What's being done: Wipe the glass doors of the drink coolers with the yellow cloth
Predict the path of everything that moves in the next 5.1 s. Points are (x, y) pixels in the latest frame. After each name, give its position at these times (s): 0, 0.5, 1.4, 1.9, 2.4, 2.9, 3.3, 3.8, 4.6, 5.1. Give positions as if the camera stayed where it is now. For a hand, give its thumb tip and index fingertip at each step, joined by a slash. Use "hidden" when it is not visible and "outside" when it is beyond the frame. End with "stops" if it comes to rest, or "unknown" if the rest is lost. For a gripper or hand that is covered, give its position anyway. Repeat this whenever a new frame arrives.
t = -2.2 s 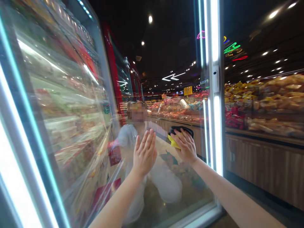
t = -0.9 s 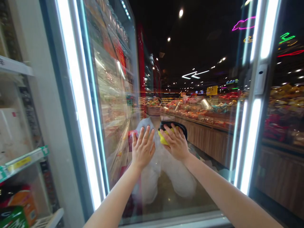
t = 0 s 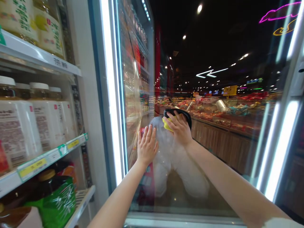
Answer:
yellow and black cloth: (177, 119) (164, 120) (150, 121) (138, 122) (138, 125) (139, 135) (158, 134) (174, 137) (202, 146) (225, 147)
left hand: (156, 141)/(155, 128) (147, 143)/(144, 130) (137, 149)/(132, 137) (131, 151)/(124, 139) (130, 161)/(124, 148) (128, 166)/(123, 155) (133, 162)/(127, 150) (145, 157)/(144, 144) (172, 153)/(174, 141) (182, 153)/(187, 140)
right hand: (169, 128)/(164, 120) (158, 129)/(151, 122) (144, 130)/(138, 122) (131, 131)/(125, 125) (129, 136)/(122, 130) (129, 146)/(123, 140) (151, 143)/(144, 135) (167, 145)/(163, 135) (194, 152)/(189, 142) (213, 152)/(214, 140)

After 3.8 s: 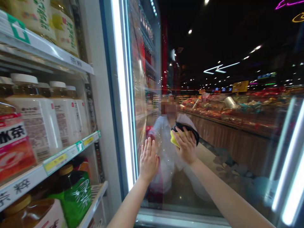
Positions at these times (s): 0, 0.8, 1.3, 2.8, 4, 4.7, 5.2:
yellow and black cloth: (184, 134) (214, 144) (240, 145) (275, 154) (267, 173) (235, 172) (226, 172)
left hand: (155, 155)/(154, 141) (182, 151)/(185, 139) (192, 151)/(198, 138) (228, 157)/(237, 146) (223, 167)/(231, 156) (209, 172)/(212, 160) (192, 172)/(192, 161)
right hand: (177, 143)/(173, 132) (206, 150)/(200, 140) (226, 150)/(227, 138) (262, 153)/(273, 144) (260, 172)/(273, 165) (227, 179)/(222, 166) (218, 177)/(214, 165)

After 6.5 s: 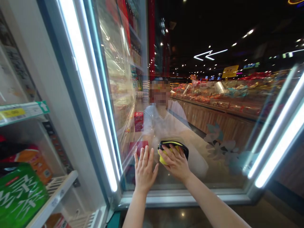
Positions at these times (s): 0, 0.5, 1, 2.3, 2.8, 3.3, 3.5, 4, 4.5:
yellow and black cloth: (173, 151) (161, 156) (155, 160) (137, 163) (151, 172) (175, 168) (182, 160) (201, 158) (219, 161)
left hand: (156, 161)/(153, 150) (146, 165)/(142, 153) (140, 171)/(127, 159) (123, 186)/(119, 171) (130, 184)/(126, 170) (152, 169)/(151, 160) (160, 165)/(157, 158) (185, 154)/(190, 146) (204, 162)/(211, 153)
right hand: (165, 159)/(160, 150) (155, 165)/(146, 160) (149, 169)/(138, 167) (131, 175)/(120, 173) (147, 183)/(136, 183) (170, 173)/(160, 170) (176, 167)/(170, 160) (195, 165)/(192, 156) (210, 165)/(209, 155)

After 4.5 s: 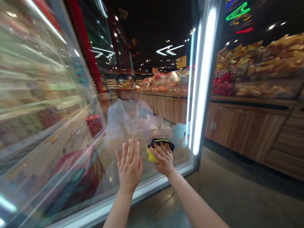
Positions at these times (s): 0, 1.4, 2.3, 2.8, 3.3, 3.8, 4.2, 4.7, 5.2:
yellow and black cloth: (160, 149) (183, 151) (159, 160) (148, 167) (147, 162) (135, 171) (126, 159) (100, 177) (77, 193)
left hand: (139, 156)/(137, 144) (162, 160)/(165, 149) (133, 170)/(135, 158) (123, 175)/(122, 162) (118, 177)/(115, 167) (101, 189)/(100, 177) (95, 188)/(87, 178) (72, 204)/(56, 194) (59, 215)/(38, 207)
right hand: (152, 156)/(148, 146) (180, 151)/(186, 142) (156, 169)/(146, 165) (145, 175)/(133, 177) (143, 171)/(133, 168) (130, 181)/(119, 180) (118, 171)/(111, 159) (96, 191)/(76, 191) (76, 205)/(46, 213)

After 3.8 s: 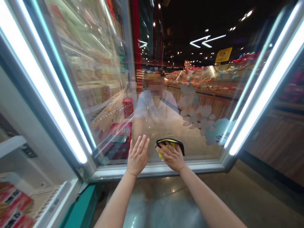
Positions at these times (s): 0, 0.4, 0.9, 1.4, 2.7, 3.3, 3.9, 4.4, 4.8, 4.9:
yellow and black cloth: (170, 147) (167, 134) (145, 142) (131, 147) (115, 155) (121, 166) (138, 158) (156, 154) (170, 159) (169, 151)
left hand: (145, 151)/(149, 140) (141, 149)/(141, 138) (126, 153)/(122, 142) (118, 157)/(111, 146) (91, 176)/(88, 160) (95, 184)/(94, 170) (109, 176)/(109, 163) (128, 166)/(130, 154) (140, 164)/(143, 153) (143, 162)/(149, 151)
right hand: (164, 154)/(157, 149) (158, 142)/(156, 130) (140, 151)/(131, 145) (129, 155)/(115, 151) (109, 166)/(97, 163) (115, 176)/(104, 175) (133, 168)/(121, 165) (152, 162)/(142, 159) (166, 165)/(156, 164) (165, 158)/(156, 155)

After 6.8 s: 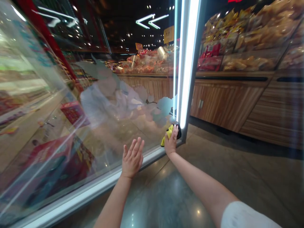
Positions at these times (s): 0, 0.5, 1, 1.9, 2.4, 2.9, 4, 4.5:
yellow and black cloth: (171, 134) (166, 137) (168, 124) (139, 131) (121, 144) (108, 157) (85, 189) (33, 198)
left hand: (140, 153)/(143, 142) (140, 152)/(143, 141) (133, 151)/(134, 141) (114, 161)/(108, 150) (95, 171)/(85, 161) (75, 191)/(62, 180) outside outside
right hand: (167, 133)/(175, 125) (165, 135)/(175, 130) (161, 130)/(168, 120) (135, 143)/(127, 133) (119, 156)/(104, 153) (110, 168)/(89, 171) (83, 202)/(58, 216) outside

